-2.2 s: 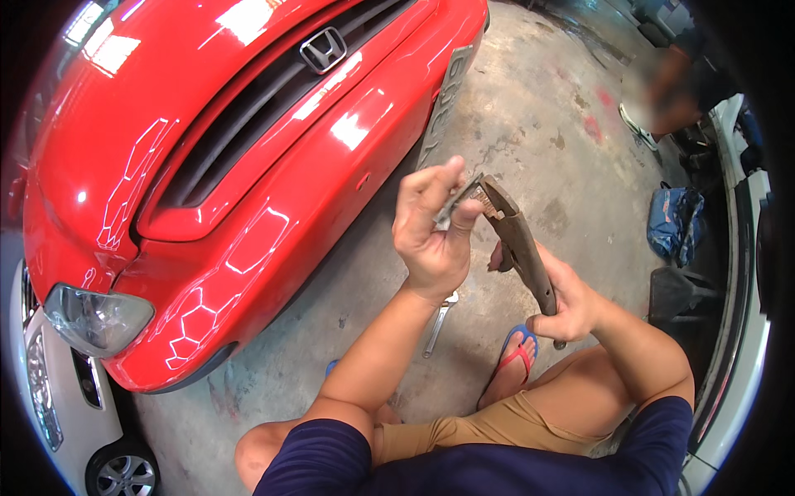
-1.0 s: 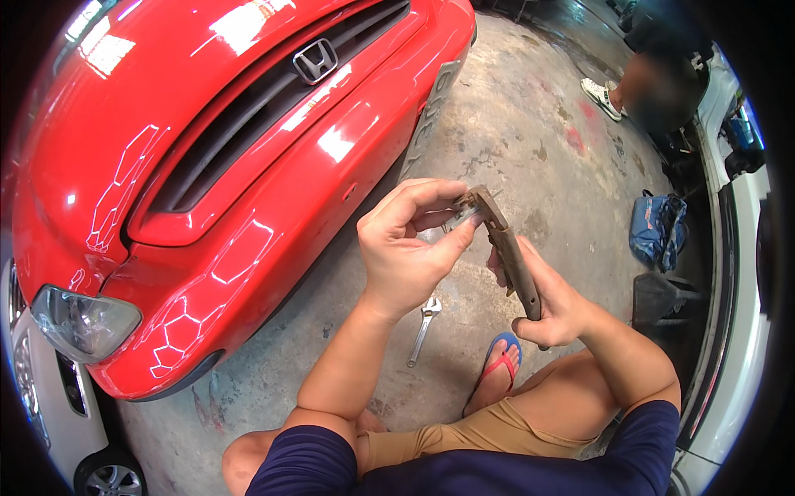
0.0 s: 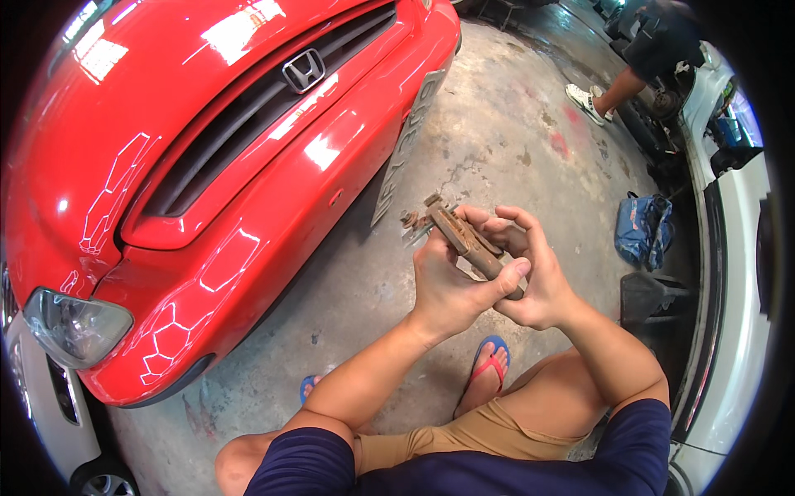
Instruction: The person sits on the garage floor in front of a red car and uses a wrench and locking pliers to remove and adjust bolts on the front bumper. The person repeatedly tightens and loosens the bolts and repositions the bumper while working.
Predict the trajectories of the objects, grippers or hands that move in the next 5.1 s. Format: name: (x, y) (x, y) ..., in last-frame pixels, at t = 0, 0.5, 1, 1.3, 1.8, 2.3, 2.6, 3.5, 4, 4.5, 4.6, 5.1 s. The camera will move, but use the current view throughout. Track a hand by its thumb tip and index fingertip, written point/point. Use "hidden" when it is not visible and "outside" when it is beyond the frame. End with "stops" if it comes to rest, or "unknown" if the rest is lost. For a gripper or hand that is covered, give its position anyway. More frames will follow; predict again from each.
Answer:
rusty locking pliers: (470, 246) (474, 243) (491, 227) (488, 230) (476, 229) (476, 235) (478, 238) (460, 230) (435, 224) (447, 222) (463, 219) (448, 250)
small metal bracket with rusty bolt: (419, 224) (428, 234) (444, 193) (438, 199) (415, 180) (420, 177) (430, 193) (420, 203) hidden hidden hidden (437, 187)
left hand: (517, 267)/(485, 218) (530, 271)/(487, 206) (453, 210)/(424, 177) (446, 221)/(422, 202) (412, 195)/(393, 174) (418, 193)/(401, 165) (439, 205)/(419, 177) (404, 202)/(438, 199) (382, 195)/(418, 185) (393, 181)/(439, 177) (410, 182)/(456, 184) (407, 187)/(448, 194)
right hand: (494, 292)/(494, 214) (490, 277)/(478, 248) (483, 283)/(494, 279) (479, 282)/(494, 278) (475, 288)/(475, 275) (480, 288)/(468, 254) (476, 287)/(472, 270) (513, 260)/(517, 234) (540, 243)/(548, 227) (494, 273)/(513, 255) (486, 268)/(506, 257) (475, 330)/(494, 316)

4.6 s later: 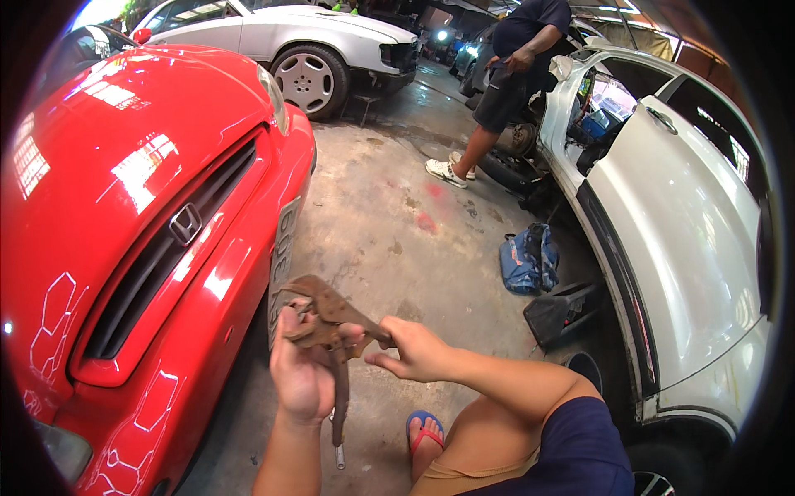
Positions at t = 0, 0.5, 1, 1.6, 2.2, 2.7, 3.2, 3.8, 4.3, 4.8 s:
rusty locking pliers: (332, 327) (324, 356) (346, 378) (303, 353) (304, 402) (308, 366) (329, 425) (361, 358) (370, 340) (368, 336)
small metal bracket with rusty bolt: hidden (296, 312) (304, 353) (309, 362) (314, 370) (298, 333) (342, 408) (283, 306) (311, 310) (313, 304)
left hand: (278, 312)/(313, 304) (275, 318)/(306, 316) (284, 360)/(311, 340) (250, 335)/(292, 320) (286, 346)/(324, 369) (264, 330)/(304, 330) (323, 384)/(353, 397) (292, 311)/(280, 292) (320, 318)/(308, 300) (311, 314)/(310, 311)
right hand: (369, 359)/(385, 345) (376, 411)/(389, 394) (369, 352)/(382, 348) (360, 358)/(376, 348) (390, 458)/(405, 434) (356, 379)/(373, 375) (393, 449)/(359, 447) (399, 426)/(339, 389) (386, 397)/(352, 341) (385, 391)/(355, 333)

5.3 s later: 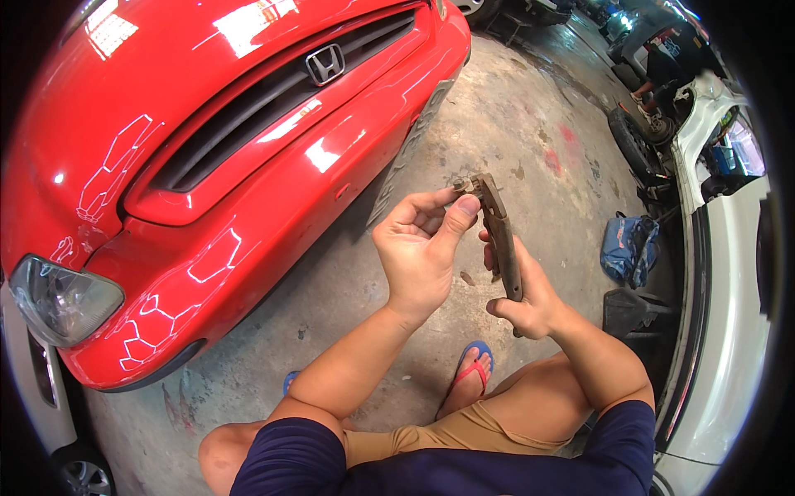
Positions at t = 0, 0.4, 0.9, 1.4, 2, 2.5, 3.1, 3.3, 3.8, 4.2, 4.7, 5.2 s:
rusty locking pliers: (501, 242) (490, 234) (496, 242) (496, 245) (489, 245) (485, 244) (473, 234) (456, 241) (438, 219) (457, 207) (483, 215) (482, 208)
small metal bracket with rusty bolt: (465, 188) (453, 202) (457, 199) (462, 202) (457, 203) (449, 203) (434, 203) (411, 210) (386, 194) (429, 176) (460, 167) (476, 151)
left hand: (465, 204)/(454, 190) (529, 265)/(485, 203) (460, 215)/(443, 186) (468, 218)/(449, 185) (456, 218)/(440, 187) (452, 217)/(438, 187) (521, 257)/(493, 223) (504, 251)/(489, 225) (483, 216)/(471, 209) (495, 207)/(487, 221) (509, 227)/(487, 212) (504, 217)/(485, 204)
right hand: (494, 308)/(485, 234) (496, 293)/(491, 232) (502, 310)/(487, 223) (502, 309)/(488, 226) (495, 309)/(483, 223) (490, 307)/(478, 224) (482, 284)/(503, 200) (472, 282)/(502, 196) (457, 276)/(465, 215) (462, 269)/(476, 232) (469, 288)/(468, 270) (471, 286)/(471, 285)

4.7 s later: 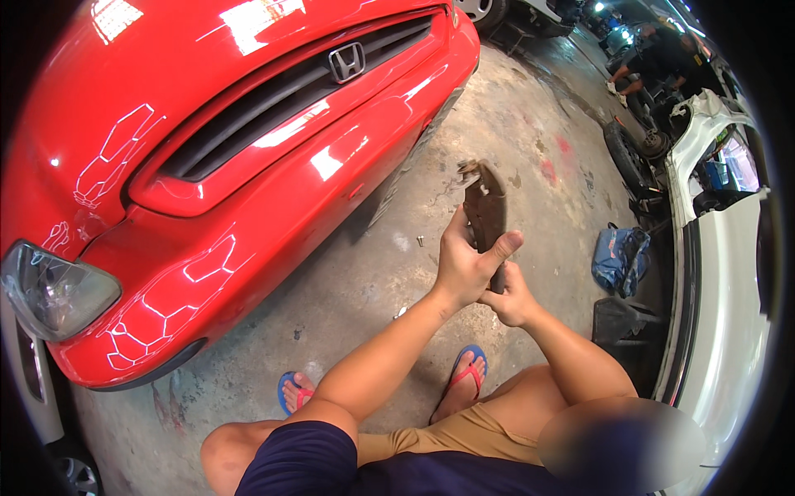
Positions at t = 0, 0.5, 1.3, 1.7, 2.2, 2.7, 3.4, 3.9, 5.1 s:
rusty locking pliers: (488, 221) (489, 214) (479, 220) (482, 227) (466, 212) (420, 234) (413, 277) (370, 295) (369, 289)
small metal bracket with rusty bolt: (468, 174) (486, 159) (470, 158) (472, 162) (485, 168) (447, 221) (445, 272) (401, 284) (398, 270)
silver adjustable wrench: hidden hidden hidden hidden hidden (396, 334) (417, 306) (462, 242) (428, 265)
left hand: (517, 234)/(493, 219) (512, 224)/(493, 210) (499, 215)/(485, 213) (496, 220)/(486, 210) (472, 235)/(468, 233) (442, 254)/(413, 231) (435, 305)/(408, 261) (412, 314)/(369, 277) (387, 301)/(367, 270)
right hand: (471, 292)/(470, 274) (476, 290)/(474, 289) (479, 287)/(479, 287) (492, 282)/(486, 291) (466, 287)/(466, 312) (388, 337)/(401, 331) (402, 320)/(401, 319) (463, 277)/(456, 282) (440, 273)/(426, 268)

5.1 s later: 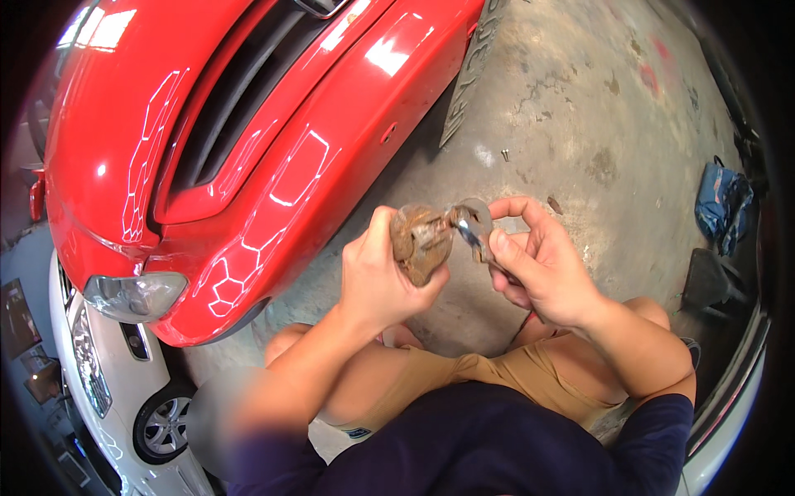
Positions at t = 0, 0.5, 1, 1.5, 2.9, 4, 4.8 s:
rusty locking pliers: (419, 244) (438, 237) (465, 281) (477, 311) (372, 294) (436, 267) (426, 294)
small metal bracket with rusty bolt: (452, 221) (463, 223) (491, 275) (501, 298) hidden (518, 330) (470, 258)
silver adjustable wrench: (473, 233) (494, 275) (522, 329) (501, 252) (460, 300) (509, 219) (509, 219)
left hand: (440, 256)/(414, 224) (446, 253)/(418, 246) (466, 294)/(451, 293) (476, 322)/(468, 324) (400, 300)/(402, 295) (445, 279)/(430, 269) (465, 267)/(459, 260)
right hand: (494, 237)/(488, 217) (504, 333)/(492, 284) (488, 313)/(519, 315) (476, 229)/(500, 241) (488, 316)/(516, 342) (526, 332)/(528, 311) (481, 264)/(482, 262)

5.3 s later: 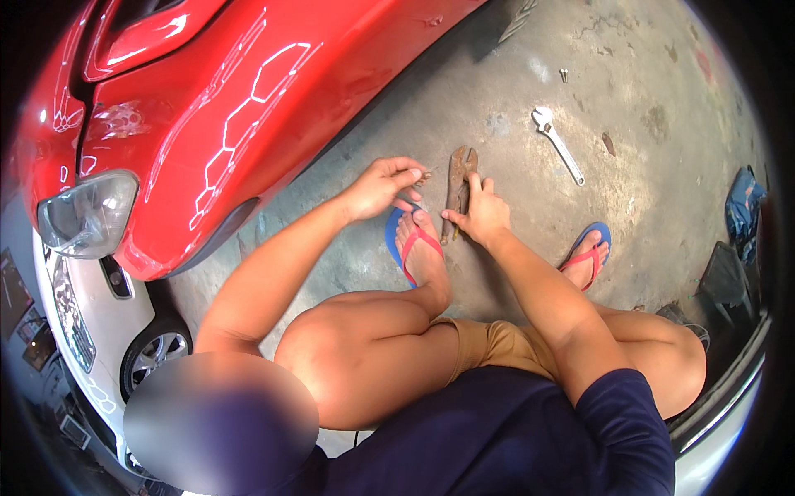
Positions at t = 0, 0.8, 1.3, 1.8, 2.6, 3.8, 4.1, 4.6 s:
rusty locking pliers: (457, 188) (488, 188) (455, 149) (445, 156) (442, 155) (498, 168) (496, 169) (467, 167)
small metal bracket with rusty bolt: (422, 175) (429, 145) (419, 145) (416, 150) (418, 143) (422, 141) (415, 146) (414, 147)
left hand: (420, 170)/(426, 170) (426, 150)/(431, 146) (419, 154)/(415, 146) (421, 155)/(413, 151) (423, 154)/(412, 156) (415, 137)/(425, 138) (420, 155)/(414, 149) (413, 159)/(408, 150)
right hand: (449, 214)/(468, 178) (496, 217)/(507, 195) (470, 186)/(470, 158) (466, 181)/(459, 155) (466, 174)/(453, 150) (501, 203)/(519, 181) (499, 202)/(516, 180) (478, 200)/(480, 173)

